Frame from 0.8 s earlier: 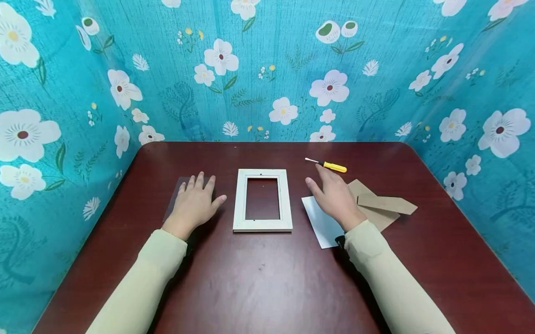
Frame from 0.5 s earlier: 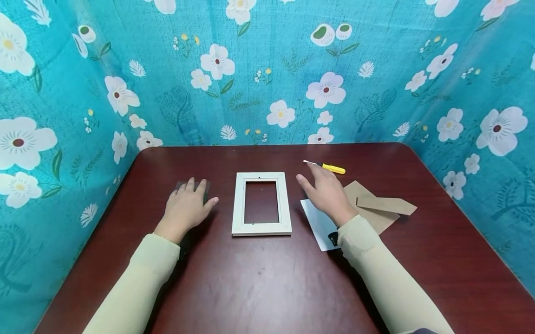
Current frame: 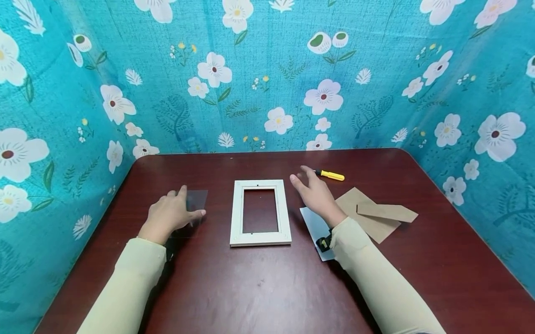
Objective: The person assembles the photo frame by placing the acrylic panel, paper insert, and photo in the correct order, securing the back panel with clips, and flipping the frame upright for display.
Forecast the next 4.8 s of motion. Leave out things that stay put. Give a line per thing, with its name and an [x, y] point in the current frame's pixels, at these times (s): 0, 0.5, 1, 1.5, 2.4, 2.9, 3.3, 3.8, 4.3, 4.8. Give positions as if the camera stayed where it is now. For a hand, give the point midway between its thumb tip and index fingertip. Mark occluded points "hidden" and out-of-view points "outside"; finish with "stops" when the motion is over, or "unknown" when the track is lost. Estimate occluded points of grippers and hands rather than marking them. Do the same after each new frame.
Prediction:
clear acrylic panel: [186, 212] [187, 211] [187, 212] [189, 212] [192, 210] [192, 206] [187, 205] [187, 211] [190, 206] [196, 199]
left hand: [197, 199] [190, 207] [189, 210] [188, 216] [185, 215] [186, 197] [177, 191] [175, 202] [176, 203] [181, 200]
right hand: [301, 171] [296, 176] [289, 187] stops

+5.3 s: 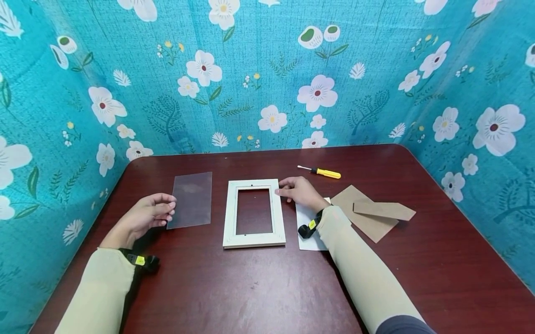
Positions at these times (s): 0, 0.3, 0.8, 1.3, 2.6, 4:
clear acrylic panel: [191, 200] [195, 200] [206, 199] [213, 199] [231, 200] [246, 203]
left hand: [179, 204] [184, 203] [195, 202] [202, 202] [219, 202] [234, 203]

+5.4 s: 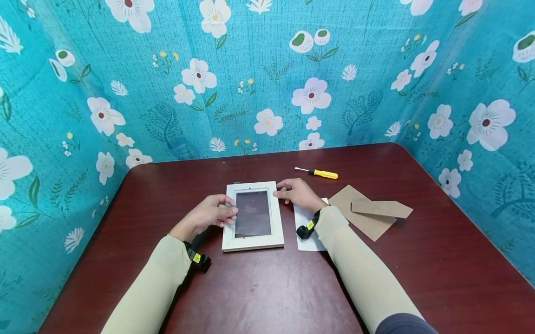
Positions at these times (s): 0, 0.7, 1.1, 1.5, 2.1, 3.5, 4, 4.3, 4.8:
left hand: [241, 209] [241, 210] [242, 211] [242, 212] [242, 209] [244, 218] [245, 221] [245, 218] [243, 194]

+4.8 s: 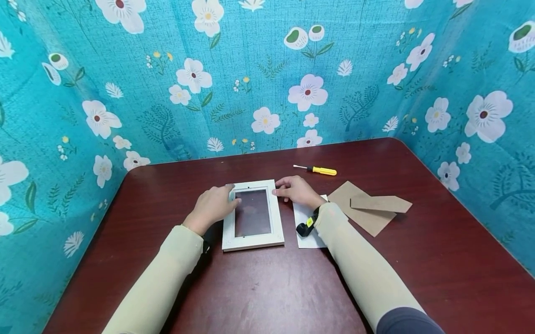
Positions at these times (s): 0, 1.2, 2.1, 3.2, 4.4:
right hand: [278, 190] [279, 190] [278, 189] [278, 180] [299, 193]

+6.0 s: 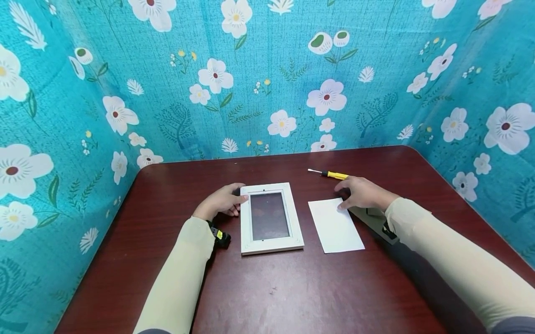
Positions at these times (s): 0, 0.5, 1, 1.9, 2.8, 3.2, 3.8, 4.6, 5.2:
white paper insert: [336, 225] [336, 224] [336, 225] [336, 223] [336, 218] [335, 214] [341, 213] [343, 220] [340, 214]
right hand: [340, 200] [343, 205] [344, 207] [343, 201] [345, 199] [346, 203] [351, 199] [355, 205] [356, 206]

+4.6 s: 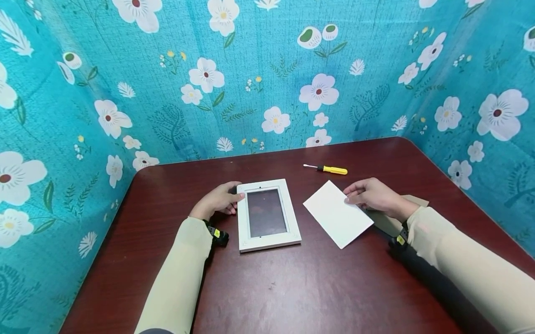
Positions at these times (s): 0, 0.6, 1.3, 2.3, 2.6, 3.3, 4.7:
white paper insert: [337, 213] [334, 208] [330, 203] [317, 201] [309, 200] [293, 200] [271, 203]
right hand: [349, 199] [351, 199] [349, 197] [337, 194] [330, 194] [312, 193] [290, 195]

